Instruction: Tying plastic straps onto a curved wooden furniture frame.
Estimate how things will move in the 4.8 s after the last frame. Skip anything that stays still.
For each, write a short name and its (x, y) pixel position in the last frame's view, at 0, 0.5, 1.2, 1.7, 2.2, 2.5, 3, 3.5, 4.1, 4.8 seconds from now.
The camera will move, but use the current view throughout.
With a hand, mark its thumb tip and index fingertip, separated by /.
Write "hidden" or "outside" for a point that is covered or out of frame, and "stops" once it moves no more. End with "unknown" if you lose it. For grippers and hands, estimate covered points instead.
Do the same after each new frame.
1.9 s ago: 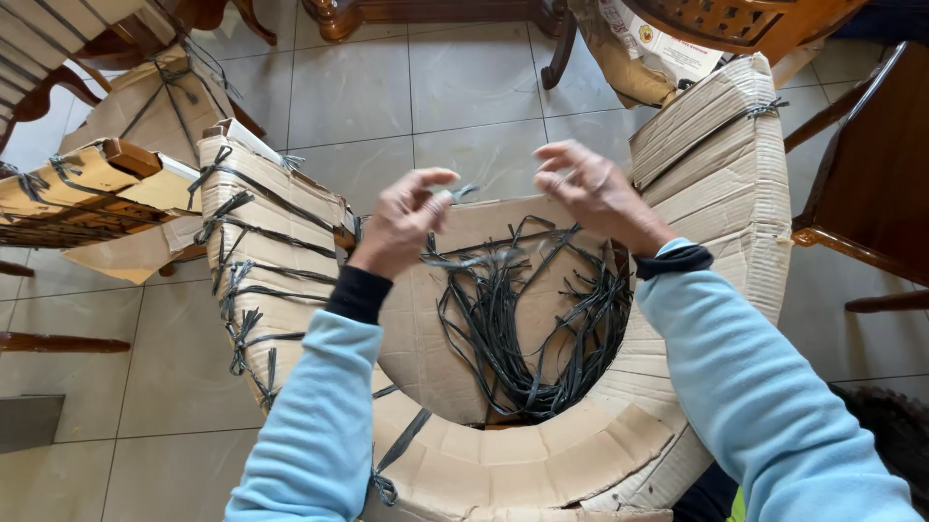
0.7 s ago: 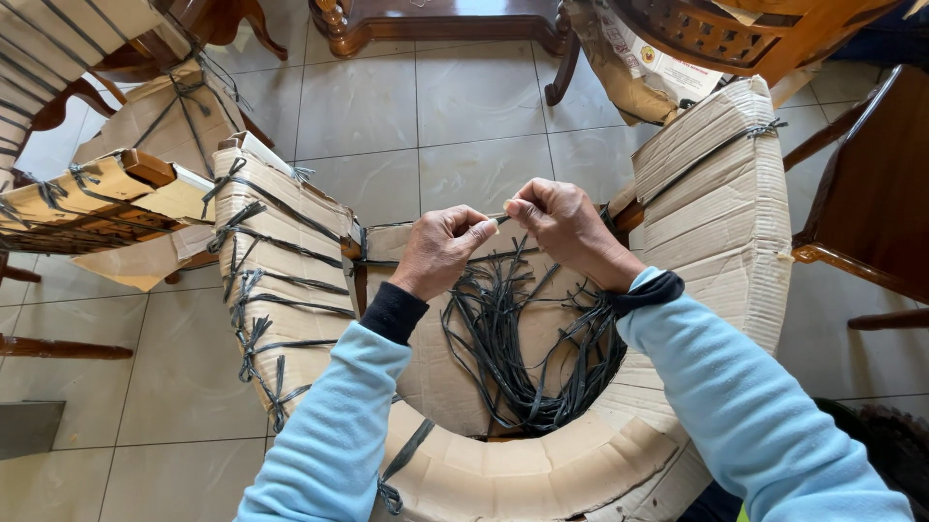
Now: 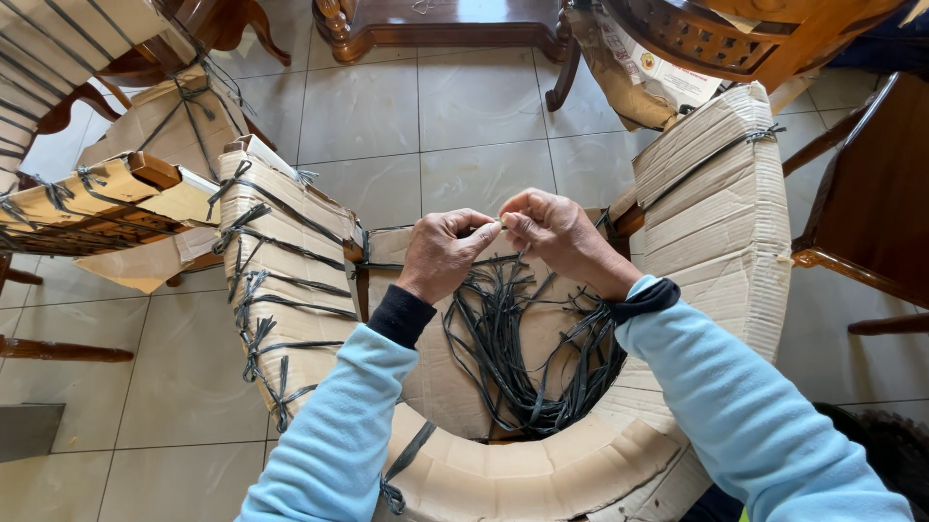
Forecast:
black plastic strap: (501, 222) (503, 220) (501, 220) (501, 221) (509, 214) (516, 204) (521, 195) (504, 231) (565, 252) (650, 242)
left hand: (498, 224)/(502, 220) (501, 223)/(504, 224) (498, 225)/(502, 223) (497, 226)/(498, 224) (498, 219)/(500, 218) (495, 216)/(497, 221) (491, 211)/(493, 210) (484, 239)/(483, 245) (558, 255)/(555, 255) (557, 280)/(548, 285)
right hand: (505, 217)/(502, 221) (502, 207)/(506, 226) (505, 218)/(503, 217) (508, 202)/(512, 225) (519, 179)/(526, 223) (542, 162)/(540, 207) (563, 152)/(556, 192) (793, 116)/(790, 131) (640, 292)/(638, 299) (622, 273)/(610, 272)

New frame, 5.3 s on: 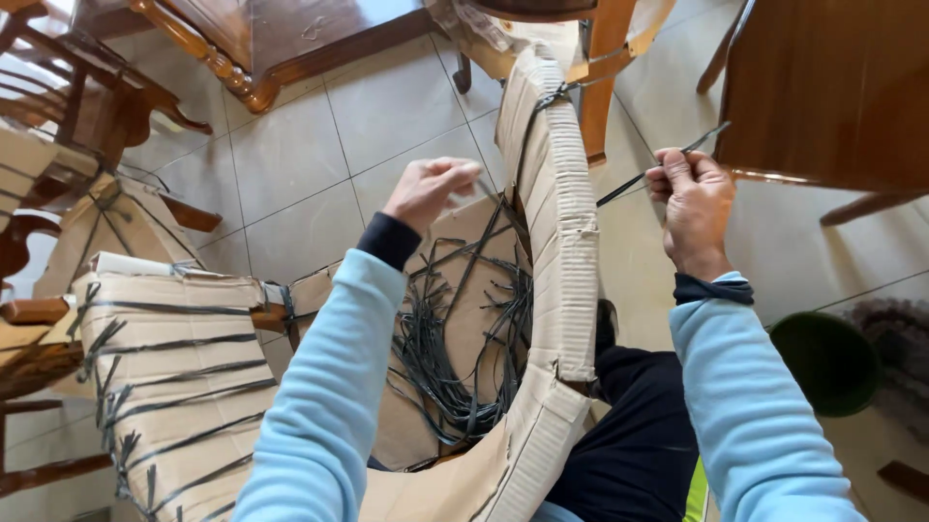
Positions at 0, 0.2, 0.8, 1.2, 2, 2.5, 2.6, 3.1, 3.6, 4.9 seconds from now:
black plastic strap: (621, 188) (598, 164) (588, 139) (593, 160) (571, 102) (564, 123) (561, 125) (548, 155) (568, 128) (562, 113)
left hand: (479, 170)/(480, 176) (519, 122)/(529, 126) (544, 103)/(527, 90) (518, 116)/(519, 117) (581, 117)/(587, 109) (556, 110)/(559, 115) (555, 112)/(559, 123) (519, 104)/(515, 98) (567, 124)/(565, 153) (575, 127)/(580, 119)
right hand: (669, 149)/(662, 155) (612, 132)/(611, 136) (595, 114)/(589, 122) (606, 121)/(604, 131) (568, 105)/(574, 101) (553, 132)/(543, 104) (548, 131)/(541, 110) (558, 127)/(552, 134) (569, 119)/(565, 126) (576, 110)/(566, 114)

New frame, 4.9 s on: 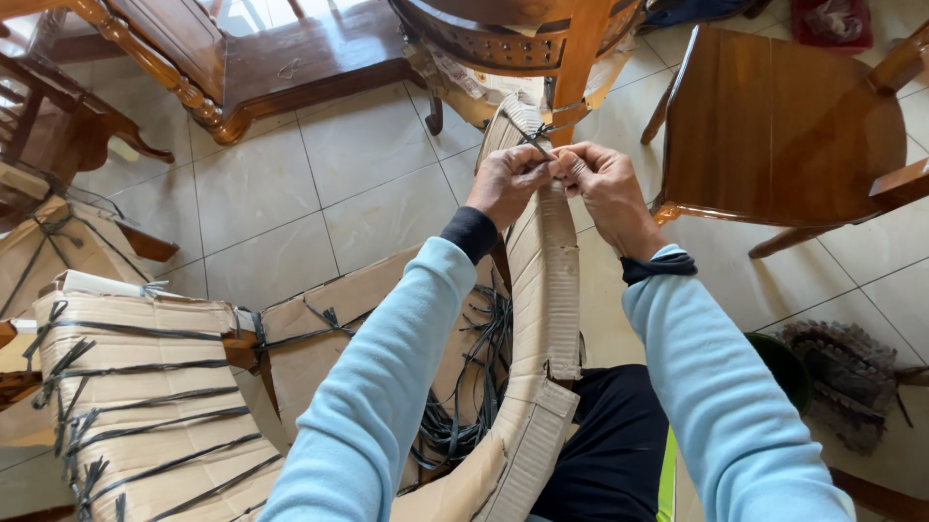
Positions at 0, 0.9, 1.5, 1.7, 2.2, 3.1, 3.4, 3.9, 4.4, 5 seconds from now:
black plastic strap: (546, 152) (548, 173) (546, 173) (548, 171) (550, 172) (557, 164) stops
black plastic strap: hidden hidden hidden hidden hidden hidden hidden hidden (409, 349) (326, 274)
left hand: (556, 165)/(560, 158) (541, 177)/(523, 130) (542, 175)/(533, 144) (542, 173)/(532, 153) (553, 181)/(549, 169) (435, 215)/(430, 188) (335, 274)/(319, 247) (316, 264)/(308, 261) unknown
right hand: (559, 149)/(549, 153) (552, 157)/(556, 153) (547, 167)/(547, 169) (551, 156)/(550, 170) (555, 157)/(551, 169) (598, 141)/(589, 135) (499, 185)/(499, 188) (473, 279)/(493, 274) (418, 351)/(403, 353) (331, 281)/(337, 273)

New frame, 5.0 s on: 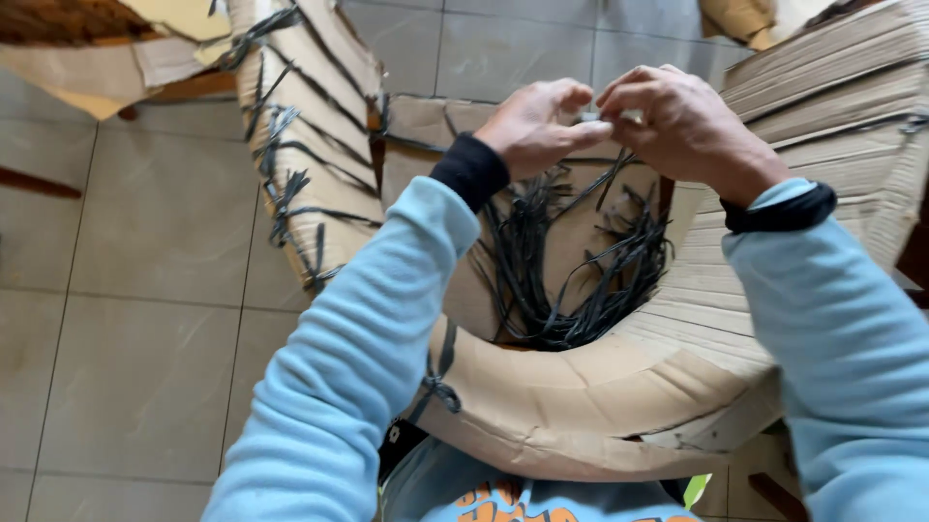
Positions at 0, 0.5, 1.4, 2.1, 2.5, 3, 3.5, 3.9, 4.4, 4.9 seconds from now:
black plastic strap: (592, 116) (612, 19) (567, 27) (587, 91) (638, 122) (621, 116) (627, 113) (640, 111) (661, 106) (619, 160)
left hand: (607, 130)/(594, 101) outside/(491, 16) outside (380, 2)/(338, 11) (641, 123)/(631, 119) (617, 122)/(613, 122) (619, 120)/(616, 120) (624, 124)/(627, 119) (621, 125)/(624, 124) (610, 164)/(606, 163)
right hand: (598, 128)/(594, 122) (731, 33)/(718, 73) (768, 43)/(758, 84) (740, 57)/(732, 84) (635, 90)/(635, 135) (636, 101)/(634, 131) (643, 92)/(638, 118) (656, 68)/(653, 133) (746, 50)/(719, 110) outside/(919, 288)

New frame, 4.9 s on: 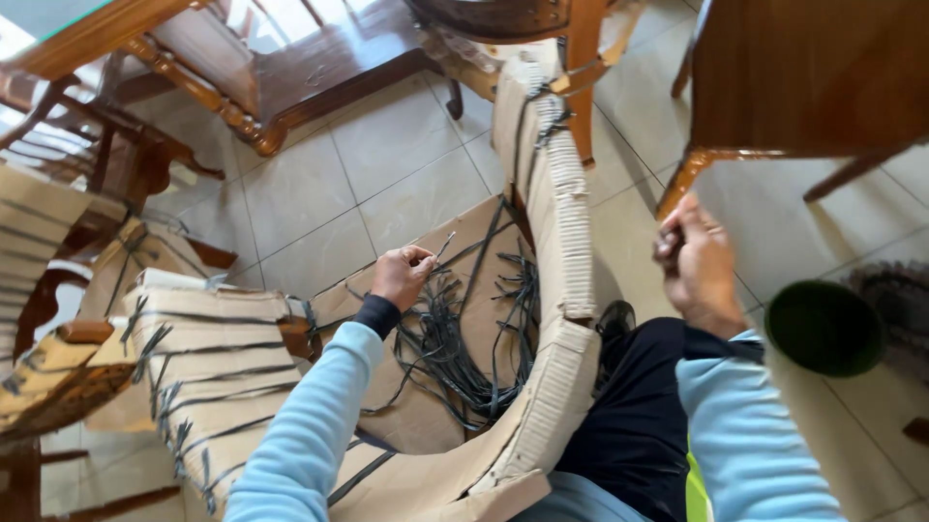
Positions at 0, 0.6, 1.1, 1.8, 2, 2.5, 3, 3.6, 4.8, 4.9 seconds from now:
black plastic strap: (440, 251) (543, 290) (559, 241) (598, 124) (567, 118) (560, 123) (550, 127) (556, 130) (544, 152) (539, 154)
left hand: (433, 259)/(434, 258) (516, 277)/(512, 276) (532, 287)/(524, 289) (520, 126)/(527, 138) (542, 112)/(553, 115) (574, 88)/(584, 70) (564, 91)/(571, 75) (548, 138)/(546, 133) (538, 137)/(544, 147) (537, 141)/(542, 151)
right hand: (684, 193)/(664, 229) (565, 273)/(553, 283) (556, 258)/(549, 267) (592, 126)/(589, 136) (578, 117)/(577, 129) (550, 134)/(548, 148) (550, 133)/(543, 145) (563, 125)/(569, 132) (542, 154)/(537, 138) (540, 153)/(536, 145)

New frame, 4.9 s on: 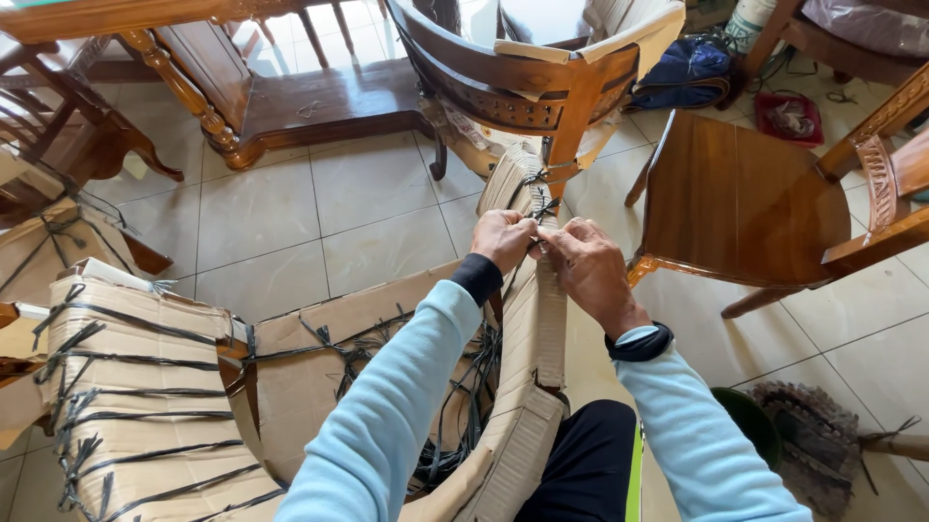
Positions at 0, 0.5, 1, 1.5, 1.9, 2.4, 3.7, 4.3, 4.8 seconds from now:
black plastic strap: (539, 242) (535, 249) (550, 232) (580, 246) (584, 226) (557, 211) (554, 226) (557, 229) (559, 232)
left hand: (536, 229)/(539, 239) (519, 208)/(519, 213) (544, 228)/(541, 254) (561, 221)/(563, 232) (572, 239)/(572, 228) (571, 232)/(569, 229) (552, 230)/(538, 182) (554, 232)/(554, 229) (550, 239)/(546, 233)
right hand: (542, 243)/(539, 235) (548, 233)/(544, 241) (555, 229)/(553, 235) (600, 246)/(600, 262) (612, 203)/(611, 220) (589, 198)/(576, 191) (559, 222)/(557, 220) (560, 217)/(557, 230) (567, 215)/(566, 224)

